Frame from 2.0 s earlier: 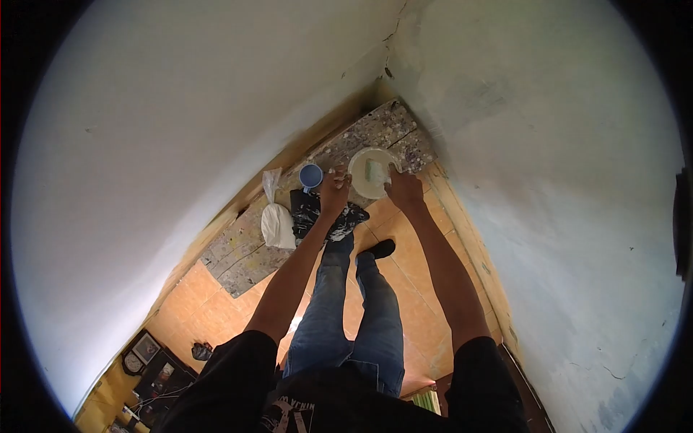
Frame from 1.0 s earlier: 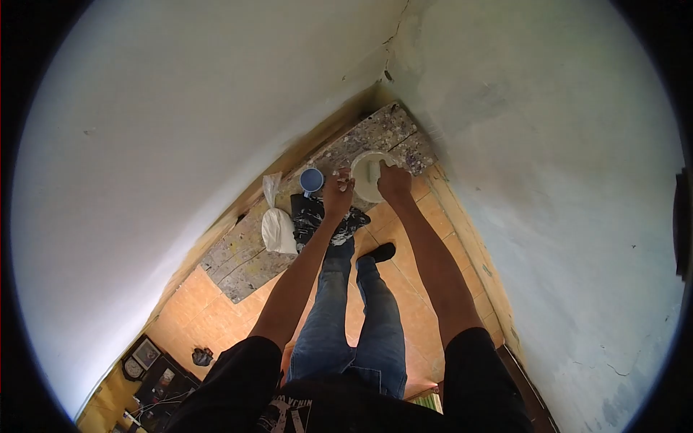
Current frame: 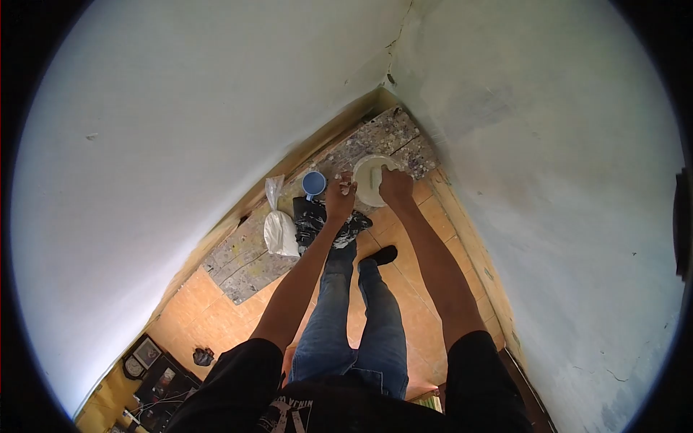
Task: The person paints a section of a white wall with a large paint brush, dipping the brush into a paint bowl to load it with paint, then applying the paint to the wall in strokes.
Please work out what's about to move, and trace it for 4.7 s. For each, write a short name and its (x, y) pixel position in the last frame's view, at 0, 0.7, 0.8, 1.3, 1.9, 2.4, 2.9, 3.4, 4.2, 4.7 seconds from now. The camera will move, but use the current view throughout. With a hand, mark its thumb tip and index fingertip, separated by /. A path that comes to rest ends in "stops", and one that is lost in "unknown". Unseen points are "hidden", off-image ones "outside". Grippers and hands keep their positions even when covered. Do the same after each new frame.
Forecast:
wide paint brush: (378, 179) (375, 179) (377, 181) (379, 180) (381, 181) (392, 196) (550, 295) (624, 393) hidden hidden
left hand: (355, 184)/(351, 175) (354, 185)/(351, 176) (354, 185)/(351, 176) (353, 185)/(350, 176) (353, 185)/(349, 174) (353, 184)/(350, 176) (352, 212)/(351, 213) (483, 245)/(484, 236) unknown
right hand: (387, 181)/(386, 166) (384, 180)/(380, 170) (385, 181)/(381, 171) (387, 179)/(381, 171) (386, 189)/(393, 174) (398, 219)/(397, 219) (522, 331)/(512, 323) (596, 415)/(582, 410) unknown

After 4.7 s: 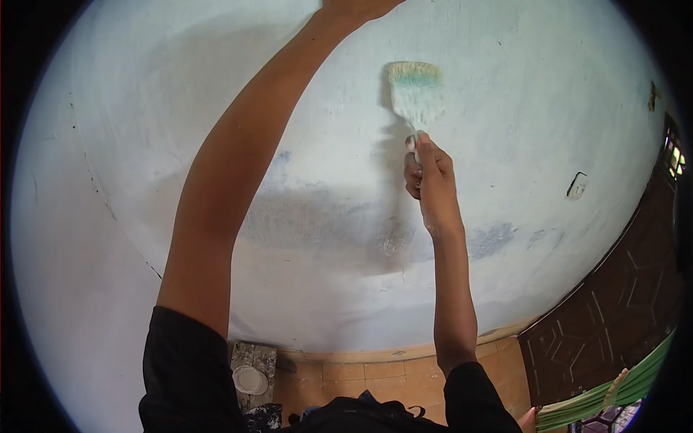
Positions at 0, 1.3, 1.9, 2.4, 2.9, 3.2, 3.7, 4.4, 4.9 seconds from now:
wide paint brush: (417, 101) (399, 202) (401, 144) (408, 126) (439, 113) (425, 204) (433, 205) (460, 146) (451, 150)
right hand: (422, 144)/(406, 166) (403, 225)/(392, 244) (404, 184)/(395, 212) (410, 166)/(403, 198) (442, 153)/(431, 182) (428, 222)/(420, 244) (435, 225)/(428, 247) (459, 178)/(443, 201) (451, 186)/(439, 209)

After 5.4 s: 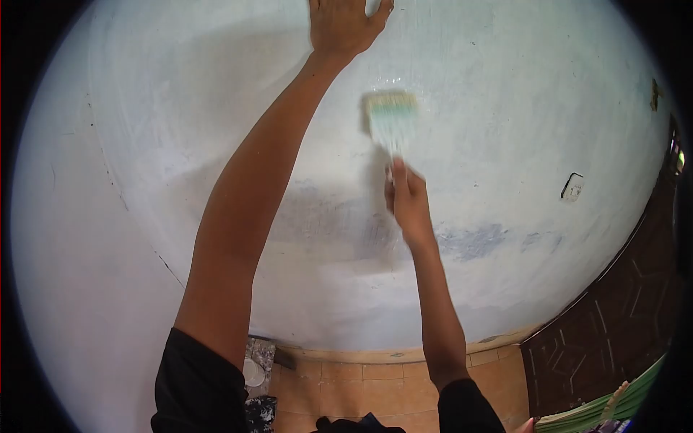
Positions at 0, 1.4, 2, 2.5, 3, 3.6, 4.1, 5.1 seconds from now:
wide paint brush: (393, 128) (342, 107) (332, 175) (319, 192) (315, 193) (306, 140) (348, 143) (438, 136)
right hand: (398, 163)/(391, 192) (344, 145)/(340, 174) (334, 196)/(331, 220) (322, 208)/(321, 232) (315, 215)/(313, 235) (311, 178)/(310, 202) (347, 183)/(339, 202) (436, 175)/(421, 196)

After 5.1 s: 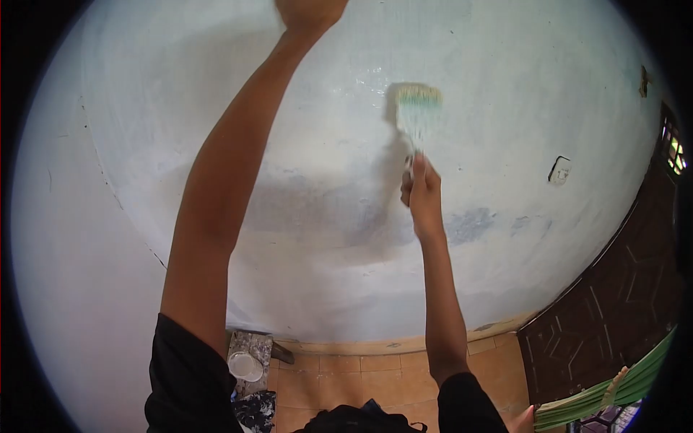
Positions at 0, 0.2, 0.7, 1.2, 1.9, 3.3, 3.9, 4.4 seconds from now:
wide paint brush: (418, 120) (409, 158) (406, 163) (406, 187) (419, 154) (431, 129) (434, 105) (432, 114)
right hand: (417, 157)/(404, 178) (407, 191)/(397, 207) (407, 194)/(397, 209) (408, 211)/(398, 226) (418, 186)/(409, 204) (433, 166)/(422, 189) (439, 137)/(427, 157) (433, 147)/(421, 164)

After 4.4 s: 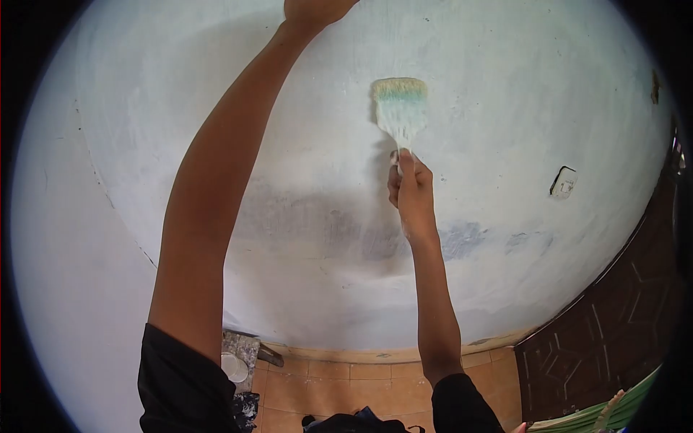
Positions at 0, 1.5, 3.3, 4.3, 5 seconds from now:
wide paint brush: (402, 116) (423, 132) (389, 218) (425, 135) (413, 194)
right hand: (402, 155)/(389, 174) (427, 171)/(414, 195) (395, 242)/(385, 260) (419, 172)/(420, 191) (392, 233)/(407, 232)

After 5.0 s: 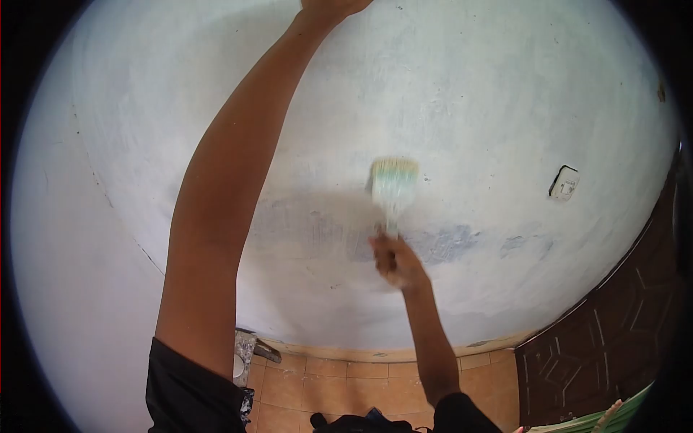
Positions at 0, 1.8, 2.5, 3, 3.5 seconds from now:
wide paint brush: (393, 195) hidden hidden (393, 136) (416, 197)

